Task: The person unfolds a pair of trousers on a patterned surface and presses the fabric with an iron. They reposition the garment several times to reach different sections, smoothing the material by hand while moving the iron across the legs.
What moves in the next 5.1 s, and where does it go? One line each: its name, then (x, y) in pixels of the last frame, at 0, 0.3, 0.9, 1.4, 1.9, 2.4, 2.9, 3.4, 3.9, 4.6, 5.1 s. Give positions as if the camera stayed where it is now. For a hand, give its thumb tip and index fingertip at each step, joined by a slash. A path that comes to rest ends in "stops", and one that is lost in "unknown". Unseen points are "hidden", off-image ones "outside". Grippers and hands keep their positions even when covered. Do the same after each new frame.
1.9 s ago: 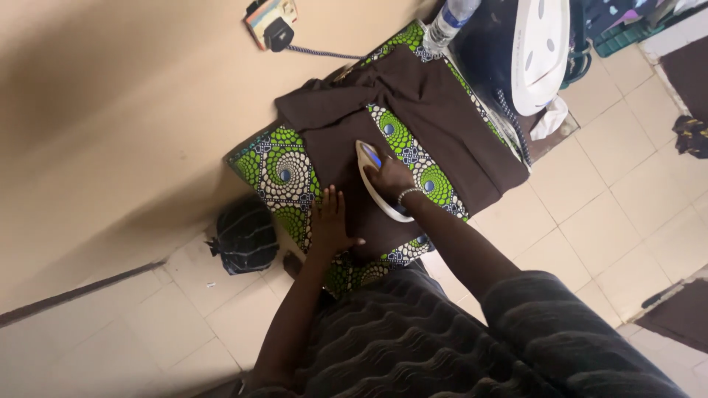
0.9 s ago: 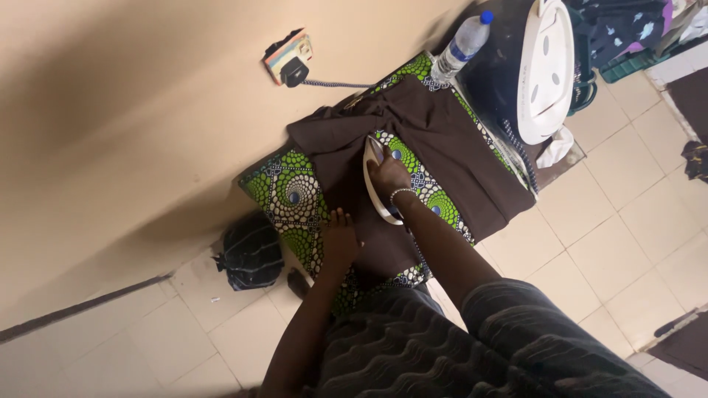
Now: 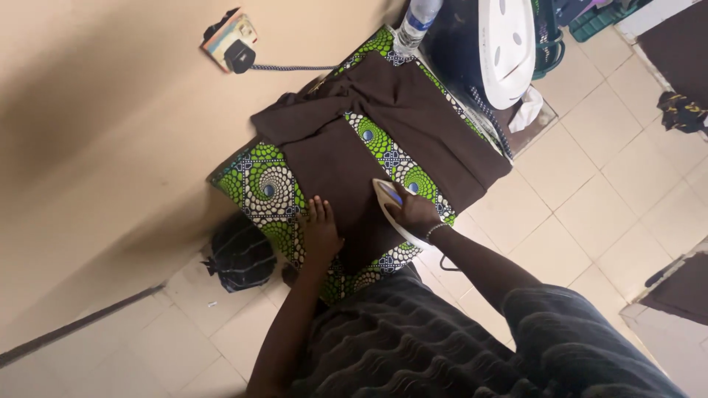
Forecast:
white and blue clothes iron: (400, 213) (394, 223) (383, 227) (372, 238) (346, 222) (365, 251) (347, 223) (354, 219) (333, 180) (358, 191) (363, 175)
left hand: (343, 234)/(325, 199) (351, 246)/(344, 216) (352, 262)/(348, 250) (352, 265)/(345, 266) (357, 268)/(351, 268) (331, 250)/(329, 249) (315, 217)/(309, 215) (368, 276)/(367, 263) (374, 272)/(369, 257) (367, 273)/(366, 250) (363, 274)/(363, 251)
right hand: (386, 206)/(394, 179) (382, 219)/(386, 191) (371, 221)/(374, 192) (356, 239)/(359, 209) (329, 213)/(341, 187) (345, 245)/(357, 216) (330, 216)/(343, 189) (335, 212)/(345, 184) (313, 174)/(322, 155) (339, 184)/(347, 166) (348, 161)/(363, 138)

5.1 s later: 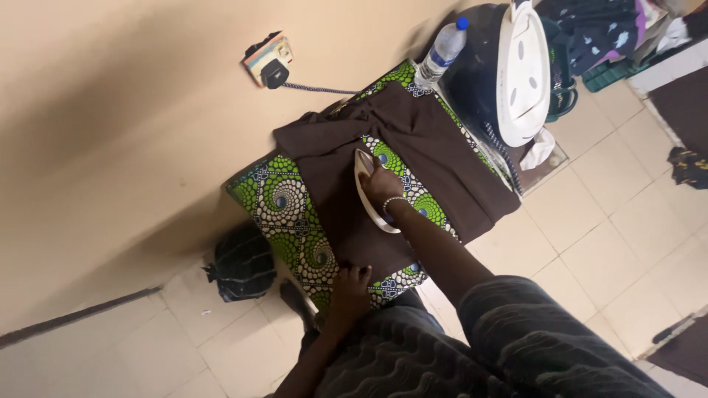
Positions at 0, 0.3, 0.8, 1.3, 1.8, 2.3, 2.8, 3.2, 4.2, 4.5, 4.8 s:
white and blue clothes iron: (375, 191) (387, 227) (378, 198) (383, 207) (385, 204) (406, 244) (410, 256) (396, 240) (378, 220) (388, 258) (380, 255)
left hand: (366, 290)/(369, 267) (366, 291)/(368, 267) (365, 292)/(368, 270) (363, 292)/(366, 268) (366, 286)/(367, 269) (363, 274)/(363, 267) (354, 271)/(353, 267) (342, 270)/(340, 280) (347, 279)/(341, 280) (337, 251)/(335, 253) (328, 244)/(328, 247)
right hand: (362, 176)/(378, 157) (373, 210)/(390, 189) (363, 181)/(381, 161) (368, 191)/(383, 168) (370, 192)/(382, 168) (392, 234)/(402, 210) (396, 254)/(402, 225) (381, 229)/(393, 204) (365, 209)/(376, 186) (368, 258)/(377, 229) (360, 253)/(372, 226)

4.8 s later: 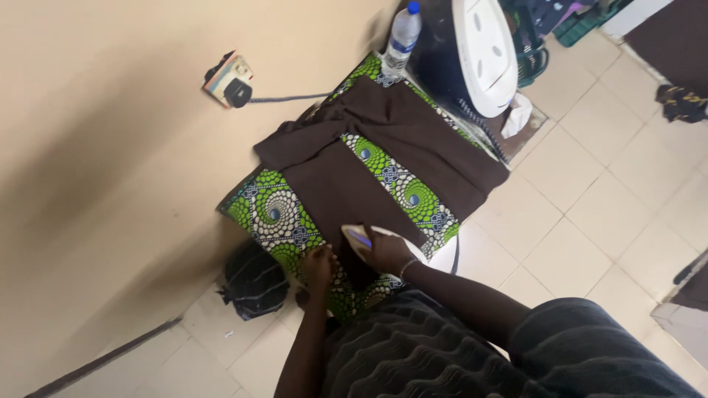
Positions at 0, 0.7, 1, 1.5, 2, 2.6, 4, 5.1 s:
white and blue clothes iron: (379, 248) (338, 200) (345, 215) (364, 258) (363, 257) (333, 218) (385, 212) (390, 221)
left hand: (329, 246)/(330, 249) (361, 288)/(356, 296) (362, 287)/(355, 290) (321, 284)/(326, 282) (325, 283)/(328, 285) (327, 282)/(328, 282) (351, 240)/(326, 210) (354, 238)/(329, 208)
right hand: (359, 249)/(366, 220) (317, 197)/(323, 171) (322, 211)/(332, 190) (342, 255)/(356, 232) (343, 252)/(356, 239) (313, 207)/(332, 205) (372, 197)/(387, 199) (375, 210)/(389, 202)

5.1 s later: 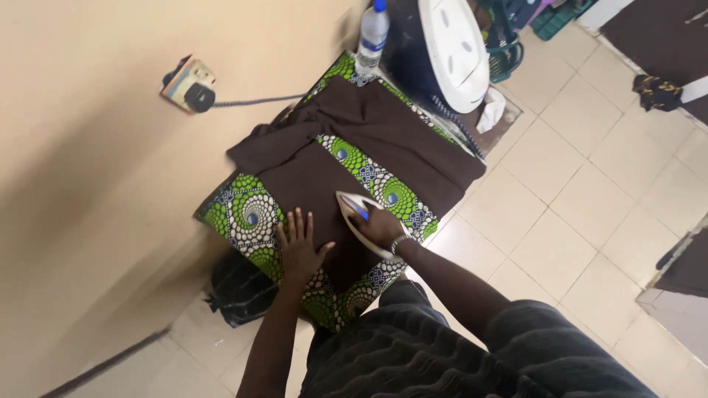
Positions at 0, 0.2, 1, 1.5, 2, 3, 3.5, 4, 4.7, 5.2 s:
white and blue clothes iron: (370, 223) (392, 241) (417, 198) (421, 189) (421, 189) (421, 189) (421, 189) (421, 189) (418, 190) (391, 244)
dark brown trousers: (350, 160) (350, 160) (350, 160) (365, 161) (363, 168) stops
left hand: (333, 242)/(307, 212) (333, 243)/(305, 218) (341, 262)/(324, 259) (356, 274)/(346, 271) (374, 303)/(366, 306) (360, 299)/(352, 298) (374, 314)/(373, 320) (375, 320)/(372, 328) (346, 271)/(339, 271) (335, 263)/(332, 264)
right hand: (352, 213)/(367, 205) (381, 230)/(394, 223) (404, 189)/(420, 183) (408, 240)/(420, 225) (427, 262)/(432, 266) (422, 260)/(426, 254) (438, 273)/(438, 273) (436, 271)/(438, 270) (408, 186)/(413, 169) (382, 245)/(383, 218)

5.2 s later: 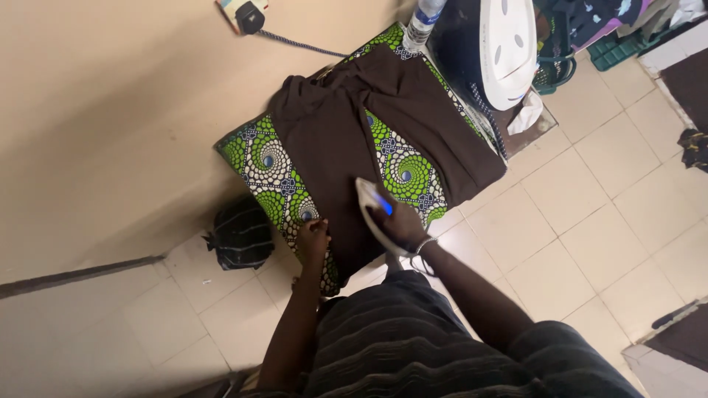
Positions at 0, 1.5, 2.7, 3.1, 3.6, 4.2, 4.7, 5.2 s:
white and blue clothes iron: (385, 217) (377, 200) (366, 154) (368, 142) (374, 196) (367, 168) (354, 216) (328, 171)
left hand: (325, 220)/(323, 221) (313, 192)/(314, 193) (317, 197)/(316, 199) (315, 191)/(316, 197) (307, 155)/(305, 164) (286, 118)/(279, 125) (277, 113)/(272, 118) (279, 114)/(276, 116)
right hand: (374, 209)/(382, 184) (362, 182)/(376, 160) (350, 125)/(368, 107) (348, 116)/(365, 114) (354, 176)/(366, 155) (351, 143)/(367, 127) (330, 196)/(346, 172) (301, 146)/(315, 126)

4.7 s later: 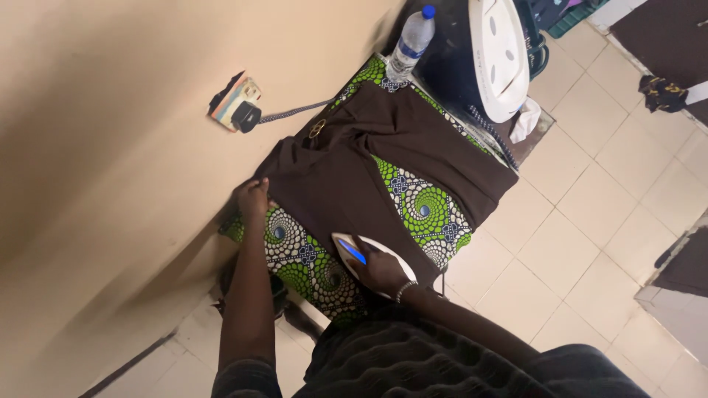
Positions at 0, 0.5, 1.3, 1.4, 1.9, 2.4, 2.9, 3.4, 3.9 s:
white and blue clothes iron: (372, 264) (330, 226) (351, 237) (362, 248) (339, 222) (351, 245) (369, 270) (332, 232) (312, 205)
left hand: (266, 178)/(261, 182) (270, 181)/(266, 182) (366, 285)/(370, 289) (372, 291)/(375, 295) (378, 298)/(377, 300) (354, 283)/(357, 285) (306, 222)/(305, 228) (305, 228)/(307, 230) (299, 240)/(306, 247)
right hand: (350, 263)/(358, 231) (307, 219)/(314, 191) (329, 237)/(330, 208) (340, 248)/(340, 218) (316, 216)/(322, 193) (330, 240)/(331, 215) (349, 265)/(352, 237) (310, 225)/(315, 196) (289, 198)/(292, 174)

